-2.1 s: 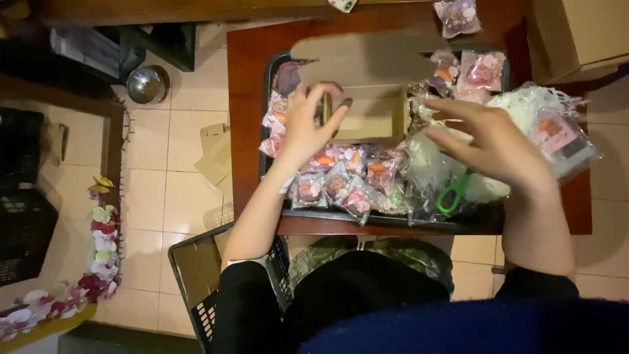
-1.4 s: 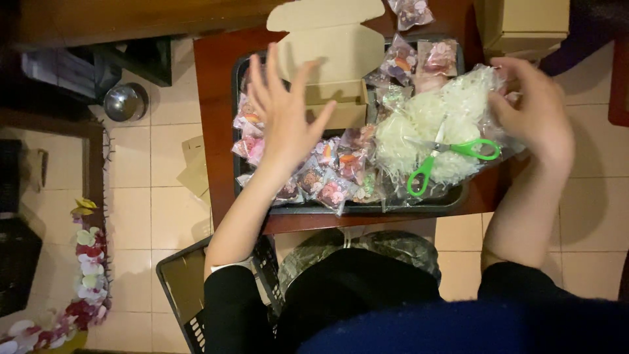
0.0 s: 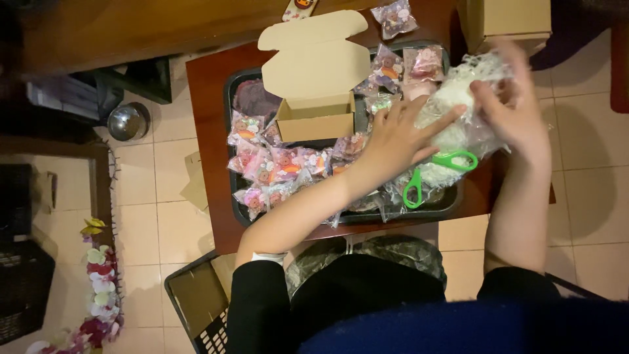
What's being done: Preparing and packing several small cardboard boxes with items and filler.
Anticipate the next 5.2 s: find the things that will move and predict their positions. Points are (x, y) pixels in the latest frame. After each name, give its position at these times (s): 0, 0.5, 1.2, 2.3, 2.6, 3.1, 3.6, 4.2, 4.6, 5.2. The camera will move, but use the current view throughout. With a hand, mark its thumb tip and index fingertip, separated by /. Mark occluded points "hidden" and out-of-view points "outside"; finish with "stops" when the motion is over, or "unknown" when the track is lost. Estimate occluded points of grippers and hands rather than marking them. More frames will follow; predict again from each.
small cardboard box with hinged lid: (314, 103) (314, 103) (314, 103) (301, 117) stops
clump of white shredded paper: (474, 79) (506, 76) (550, 69) (298, 125) (296, 119) (306, 122) (302, 125) stops
clear plastic bags with pink label: (486, 106) (480, 113) (478, 122) stops
left hand: (436, 148)/(460, 113) (431, 149)/(456, 127) (423, 153)/(429, 119) (316, 144)/(316, 121) (317, 147)/(308, 104) (319, 154)/(311, 143) (317, 142)/(306, 121) (312, 145)/(314, 135) (316, 139)/(318, 124) (326, 149)/(306, 134)
right hand: (474, 89)/(492, 45) (533, 63)/(523, 69) (583, 41)/(578, 37) (337, 90)/(325, 78) (321, 140)/(311, 132) (335, 131)/(332, 128) (336, 136)/(338, 127) (336, 132)/(316, 127) (329, 131)/(333, 123) (341, 133)/(345, 130)

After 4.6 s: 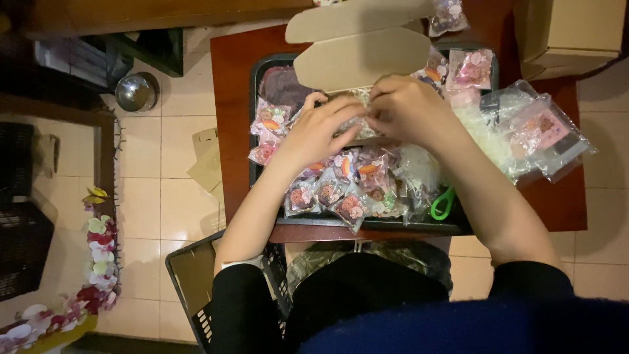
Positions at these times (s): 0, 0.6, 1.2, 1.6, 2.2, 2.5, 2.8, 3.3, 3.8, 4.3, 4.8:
clump of white shredded paper: (362, 113) (357, 117) (359, 117) (360, 109) (357, 112) (358, 115) (355, 119) (349, 121) (349, 119) (358, 121) (364, 121)
left hand: (356, 127)/(362, 112) (364, 140)/(342, 121) (340, 124)/(335, 109) (363, 143)/(361, 128) (365, 156)/(367, 106) (346, 112)/(340, 95) (344, 121)/(343, 113) (327, 110)/(334, 107) (331, 143)/(337, 132) (342, 140)/(343, 128) (352, 122)/(349, 114)
right hand: (371, 121)/(377, 113) (382, 124)/(384, 122) (379, 133)/(376, 130) (381, 125)/(363, 124) (361, 139)/(371, 139) (363, 119)/(387, 134) (361, 118)/(377, 124) (363, 131)/(339, 129) (369, 135)/(354, 137) (377, 103)/(369, 102) (383, 120)/(357, 105)

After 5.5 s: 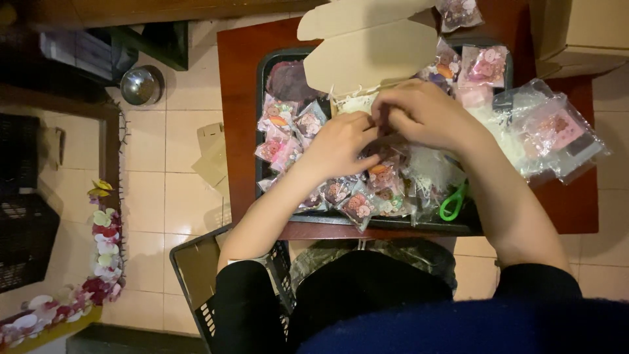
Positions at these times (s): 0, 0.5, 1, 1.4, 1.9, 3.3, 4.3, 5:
clump of white shredded paper: (360, 108) (361, 117) (359, 117) (369, 118) (375, 117) (364, 122) (365, 114) (357, 124)
left hand: (378, 158)/(375, 133) (343, 106)/(335, 100) (349, 130)/(335, 123) (352, 129)/(361, 96) (353, 128)/(369, 115) (353, 123)/(354, 109) (365, 129)/(347, 120) (359, 133)/(362, 113)
right hand: (393, 115)/(382, 116) (384, 120)/(376, 121) (362, 109)/(368, 104) (367, 89)/(369, 87) (384, 157)/(379, 123) (368, 132)/(362, 109) (381, 96)/(371, 91) (370, 123)/(375, 110)

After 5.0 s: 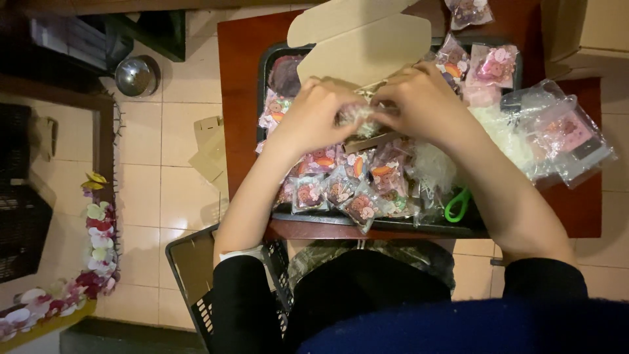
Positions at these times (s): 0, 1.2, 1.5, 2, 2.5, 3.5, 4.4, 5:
clear packet of pink, purple and orange trinkets: (451, 63) (438, 62) (450, 62) (380, 114) (352, 112) (348, 110) (349, 120) (349, 120)
clear packet of pink and brown trinkets: (469, 12) (469, 12) (469, 12) (469, 12) (469, 12) (469, 12) outside (389, 108)
left hand: (361, 128)/(365, 108) (356, 103)/(362, 93) (298, 56)/(267, 36) (319, 74)/(299, 38) (321, 75)/(306, 40) (318, 68)/(305, 44) (331, 87)/(308, 40) (328, 80)/(312, 40)
right hand: (373, 119)/(378, 106) (436, 81)/(447, 24) (441, 77)/(454, 55) (377, 123)/(367, 110) (345, 113)/(346, 95) (359, 109)/(368, 104) (463, 15)/outside (381, 128)/(387, 112)

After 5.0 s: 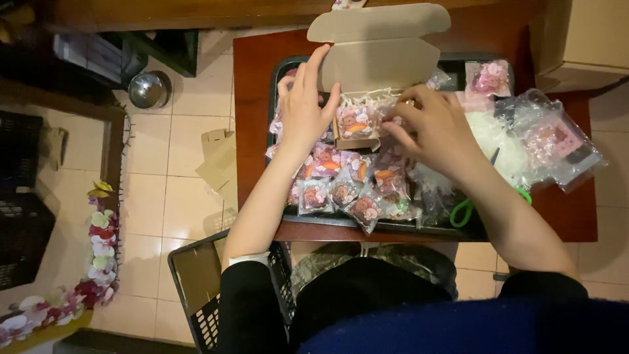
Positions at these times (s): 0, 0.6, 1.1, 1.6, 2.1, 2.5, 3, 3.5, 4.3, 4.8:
clear packet of pink and orange trinkets: (276, 123) (276, 123) (276, 123) (285, 118) (292, 115) (309, 87) (360, 121) (362, 129) (365, 124) (365, 124)
clear packet of brown and white trinkets: (323, 125) (323, 125) (323, 125) (323, 125) (323, 125) (323, 125) hidden hidden (306, 106) (391, 105)
left hand: (338, 87)/(325, 48) (373, 150)/(375, 132) (356, 121)/(350, 114) (315, 94)/(311, 91) (294, 124)/(283, 104) (308, 100)/(295, 78) (363, 117)/(357, 106) (352, 126)/(347, 119) (303, 111)/(292, 93) (380, 117)/(365, 106)
right hand: (388, 133)/(394, 118) (400, 128)/(392, 119) (402, 134)/(383, 119) (397, 131)/(382, 121) (397, 129)/(380, 117) (399, 126)/(380, 112) (400, 132)/(375, 113) (390, 146)/(365, 132) (394, 123)/(380, 108) (403, 112)/(412, 78)

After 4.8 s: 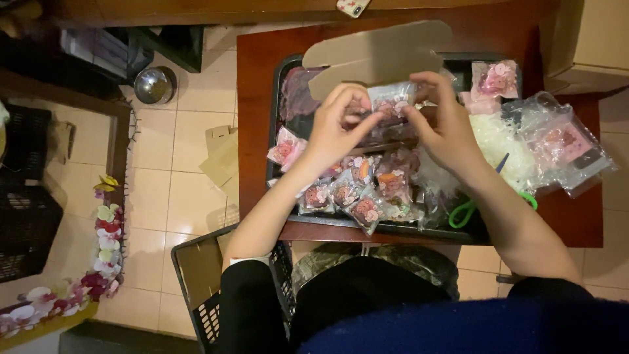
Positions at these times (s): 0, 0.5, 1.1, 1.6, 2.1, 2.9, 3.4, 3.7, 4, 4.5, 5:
small cardboard box with hinged lid: (379, 108) (379, 108) (378, 107) (381, 119) (387, 119) (388, 118) (387, 119) (382, 119) (383, 120) (381, 113) (378, 101)
clear packet of brown and white trinkets: (391, 104) (391, 116) (401, 119) stops
left hand: (380, 116)/(366, 105) (380, 133)/(383, 123) (311, 79)/(298, 63) (338, 126)/(331, 104) (346, 124)/(343, 91) (355, 126)/(353, 96) (344, 142)/(347, 108) (342, 134)/(347, 101) (342, 136)/(349, 107) (346, 142)/(356, 90) (342, 119)/(334, 82)
right hand: (404, 111)/(414, 76) (406, 118)/(407, 108) (431, 89)/(449, 51) (432, 117)/(432, 100) (437, 104)/(433, 92) (440, 111)/(426, 90) (449, 125)/(419, 99) (427, 124)/(418, 99) (428, 135)/(420, 108) (412, 140)/(409, 91) (417, 125)/(419, 83)

